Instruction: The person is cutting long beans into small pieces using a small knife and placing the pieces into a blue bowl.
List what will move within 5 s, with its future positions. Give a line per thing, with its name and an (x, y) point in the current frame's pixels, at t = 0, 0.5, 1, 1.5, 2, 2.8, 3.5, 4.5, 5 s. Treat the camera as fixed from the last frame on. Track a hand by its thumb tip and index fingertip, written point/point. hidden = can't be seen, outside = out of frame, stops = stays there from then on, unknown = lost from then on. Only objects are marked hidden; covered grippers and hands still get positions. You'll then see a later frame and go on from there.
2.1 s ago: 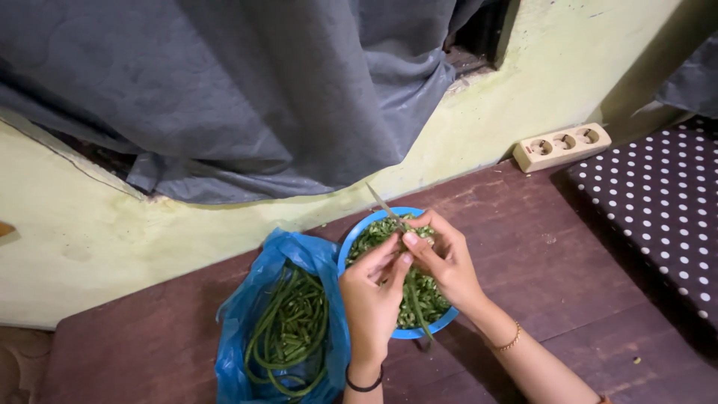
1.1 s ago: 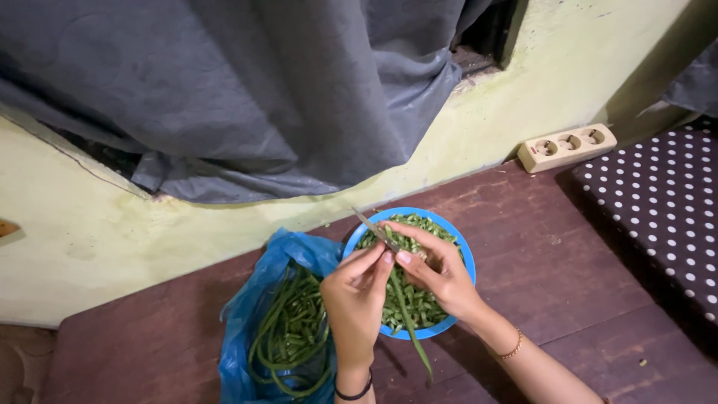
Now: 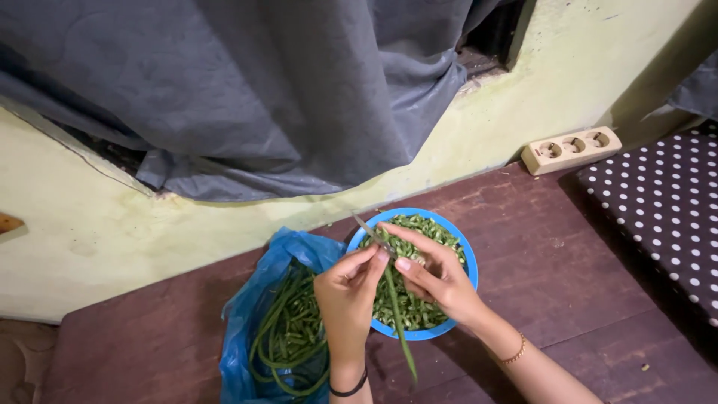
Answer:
small knife: (383, 246) (386, 243) (392, 245) (383, 248) (394, 238) (385, 244) (387, 248) (402, 241) (390, 245)
green long bean: (397, 314) (406, 306) (389, 299) (399, 306) (413, 306) (402, 311) (404, 310) (386, 302) (392, 301)
left hand: (381, 256)/(377, 245) (393, 261)/(391, 251) (390, 256)/(385, 243) (379, 258)/(380, 243) (401, 261)/(399, 250) (383, 253)/(380, 240) (390, 263)/(391, 255) (392, 270)/(397, 257) (386, 253)/(384, 242)
right hand: (399, 264)/(384, 226) (402, 257)/(394, 240) (406, 258)/(391, 224) (396, 266)/(384, 225) (406, 254)/(403, 246) (399, 260)/(383, 228) (400, 265)/(392, 242) (419, 251)/(407, 253) (408, 260)/(390, 224)

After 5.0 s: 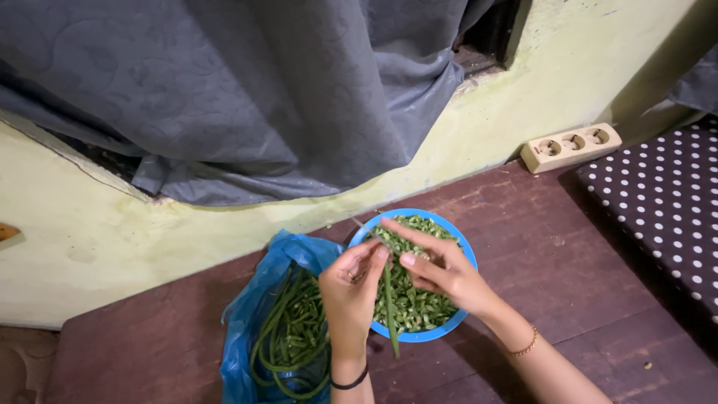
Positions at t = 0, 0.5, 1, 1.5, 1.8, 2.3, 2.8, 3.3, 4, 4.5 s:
left hand: (382, 252)/(381, 241) (382, 255)/(381, 247) (398, 256)/(395, 243) (377, 257)/(377, 247) (394, 261)/(392, 250) (410, 271)/(410, 261) (377, 257)/(378, 247) (385, 262)/(386, 256) (383, 252)/(384, 244) (383, 261)/(383, 254)
right hand: (404, 259)/(385, 222) (396, 263)/(383, 230) (407, 250)/(394, 224) (395, 267)/(382, 225) (403, 260)/(397, 242) (411, 247)/(404, 240) (394, 265)/(379, 227) (399, 263)/(393, 247) (404, 260)/(389, 222) (398, 266)/(388, 230)

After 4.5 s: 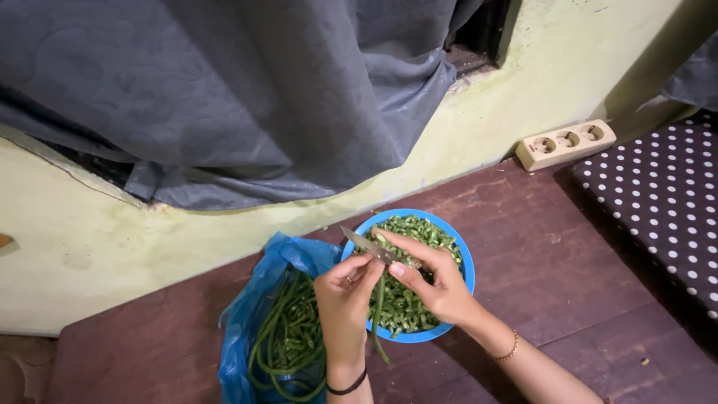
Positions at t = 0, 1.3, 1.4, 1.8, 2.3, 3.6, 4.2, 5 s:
left hand: (377, 264)/(377, 256) (388, 264)/(389, 253) (389, 261)/(387, 250) (373, 256)/(373, 243) (376, 261)/(375, 251) (378, 264)/(379, 255) (377, 254)/(376, 240) (377, 258)/(381, 250)
right hand: (392, 269)/(381, 233) (398, 261)/(391, 244) (397, 258)/(391, 245) (394, 266)/(378, 230) (391, 266)/(378, 229) (393, 267)/(384, 240) (397, 263)/(380, 230) (392, 270)/(379, 229)

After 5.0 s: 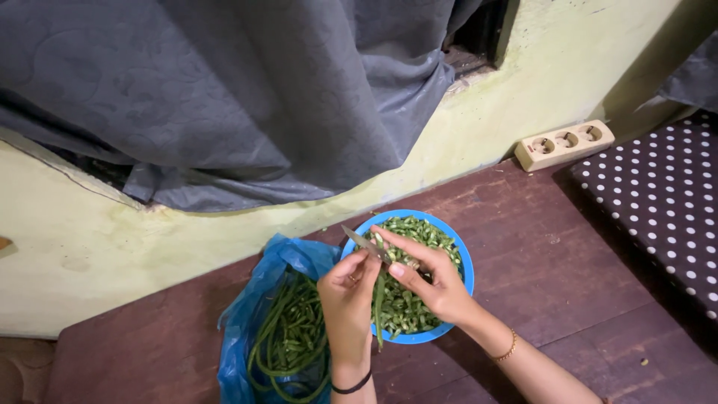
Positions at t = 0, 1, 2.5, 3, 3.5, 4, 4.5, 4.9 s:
small knife: (376, 251) (380, 247) (383, 247) (379, 251) (387, 239) (377, 248) (389, 241) (383, 248)
left hand: (376, 258)/(381, 250) (374, 256)/(375, 244) (379, 253)/(377, 241) (379, 264)/(379, 256) (396, 263)/(396, 253) (379, 256)/(380, 238) (395, 263)/(392, 250) (379, 253)/(377, 241)
right hand: (391, 269)/(379, 228) (398, 258)/(381, 226) (398, 261)/(377, 229) (395, 266)/(385, 241) (401, 253)/(395, 241) (393, 264)/(380, 228) (403, 256)/(403, 248) (400, 264)/(383, 228)

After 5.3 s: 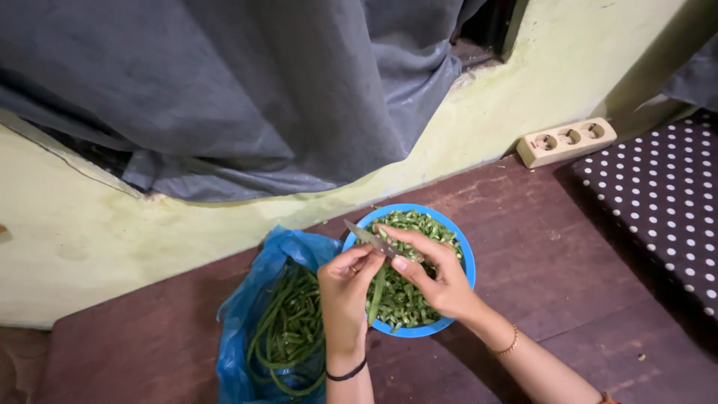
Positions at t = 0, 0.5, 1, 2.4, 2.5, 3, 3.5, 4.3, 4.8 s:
small knife: (380, 246) (391, 233) (383, 244) (389, 240) (388, 241) (384, 247) (397, 235) (386, 242) (389, 243)
green long bean: (378, 285) (389, 288) (385, 286) (384, 279) (383, 274) (379, 274) (380, 273) stops
left hand: (379, 253)/(381, 244) (396, 255)/(397, 243) (383, 252)/(383, 237) (388, 258)/(395, 248) (381, 251)/(384, 239) (378, 252)/(380, 241) (403, 258)/(401, 250) (382, 250)/(384, 236) (394, 260)/(393, 247)
right hand: (395, 262)/(385, 229) (405, 247)/(400, 239) (399, 259)/(385, 224) (408, 251)/(392, 242) (407, 252)/(389, 222) (397, 267)/(384, 226) (410, 250)/(410, 244) (402, 259)/(386, 225) (403, 259)/(403, 241)

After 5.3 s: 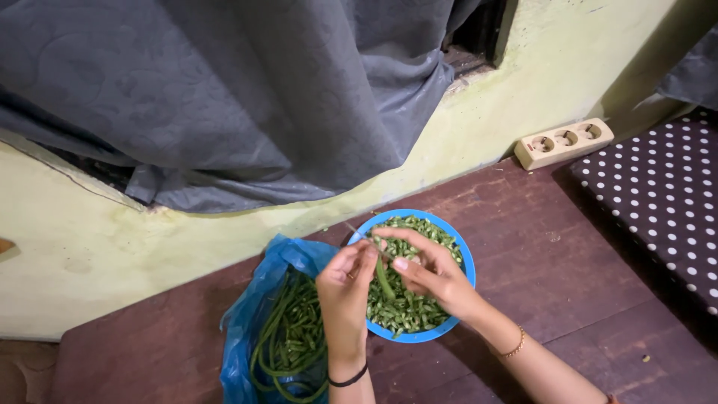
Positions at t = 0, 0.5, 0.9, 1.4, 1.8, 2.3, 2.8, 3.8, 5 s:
green long bean: (383, 276) (384, 280) (398, 280) (385, 273) (385, 274) (391, 278) (392, 276) (401, 281) (391, 260)
left hand: (372, 251)/(374, 242) (376, 260)/(378, 249) (396, 265)/(393, 252) (377, 256)/(375, 243) (374, 256)/(375, 240) (380, 264)/(383, 254) (390, 260)/(390, 248) (393, 270)/(391, 257) (388, 271)/(386, 260)
right hand: (396, 263)/(378, 232) (391, 267)/(381, 235) (401, 257)/(402, 252) (396, 262)/(379, 230) (393, 267)/(379, 227) (397, 266)/(389, 247) (405, 256)/(392, 224) (405, 261)/(405, 257) (397, 267)/(394, 248)

